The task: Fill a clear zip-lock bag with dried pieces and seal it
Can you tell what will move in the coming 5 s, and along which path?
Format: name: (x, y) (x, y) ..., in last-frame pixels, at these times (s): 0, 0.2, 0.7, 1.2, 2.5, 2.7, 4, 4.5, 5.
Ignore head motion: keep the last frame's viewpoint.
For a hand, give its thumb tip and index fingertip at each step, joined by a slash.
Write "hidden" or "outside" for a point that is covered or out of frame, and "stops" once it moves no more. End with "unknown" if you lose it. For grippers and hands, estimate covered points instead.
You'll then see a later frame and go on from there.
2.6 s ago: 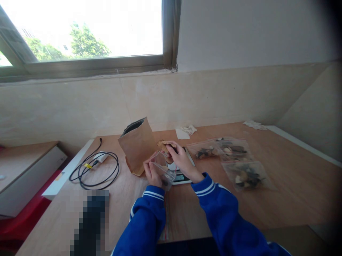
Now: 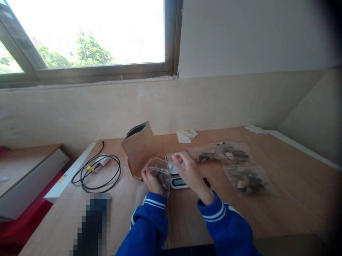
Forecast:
clear zip-lock bag: (161, 176) (163, 176) (181, 181) (189, 192) stops
handful of dried pieces: (162, 181) (164, 180) (183, 182) (192, 194) stops
left hand: (147, 167)/(149, 164) (150, 167)/(151, 164) (163, 174)/(167, 177) (172, 181)/(173, 180) (170, 182)/(171, 183) (170, 183)/(172, 184) (177, 185)/(175, 185) (176, 185)/(176, 186) (180, 187)/(177, 187)
right hand: (172, 159)/(170, 159) (169, 178)/(175, 163) (201, 170)/(189, 167) (208, 178)/(198, 175) (212, 182)/(207, 181) (213, 182)/(207, 182) (204, 185)/(201, 182) (204, 184)/(201, 182) (200, 187)/(198, 184)

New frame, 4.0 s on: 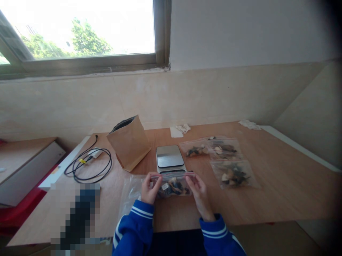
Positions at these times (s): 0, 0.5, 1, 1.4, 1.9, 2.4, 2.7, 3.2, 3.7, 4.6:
clear zip-lock bag: (174, 186) (174, 187) (173, 186) (174, 187) (173, 189) (172, 190) stops
handful of dried pieces: (174, 188) (175, 188) (174, 188) (174, 189) (174, 192) (173, 192) (173, 192) (172, 193) stops
left hand: (162, 178)/(161, 177) (162, 178)/(162, 178) (165, 180)/(163, 180) (164, 180)/(164, 180) (168, 183)/(166, 183) (168, 183)/(168, 185) (168, 182)/(166, 184) (168, 183)/(167, 184) (170, 184)/(168, 185) (169, 184)/(167, 187)
right hand: (188, 178)/(186, 175) (188, 177)/(186, 175) (183, 180)/(183, 177) (184, 179)/(182, 179) (182, 183)/(179, 181) (179, 183)/(177, 184) (179, 182)/(178, 184) (175, 185)/(174, 182) (173, 185)/(171, 185) (173, 182)/(171, 184)

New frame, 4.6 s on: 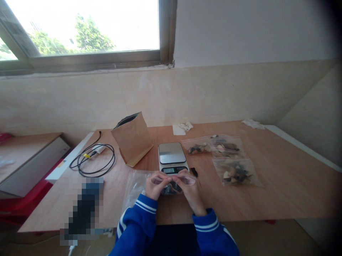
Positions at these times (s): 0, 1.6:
clear zip-lock bag: (172, 186) (209, 155)
handful of dried pieces: (172, 188) (211, 160)
left hand: (171, 179)/(169, 182) (142, 159)/(151, 154)
right hand: (175, 177)/(173, 179) (230, 142)/(218, 147)

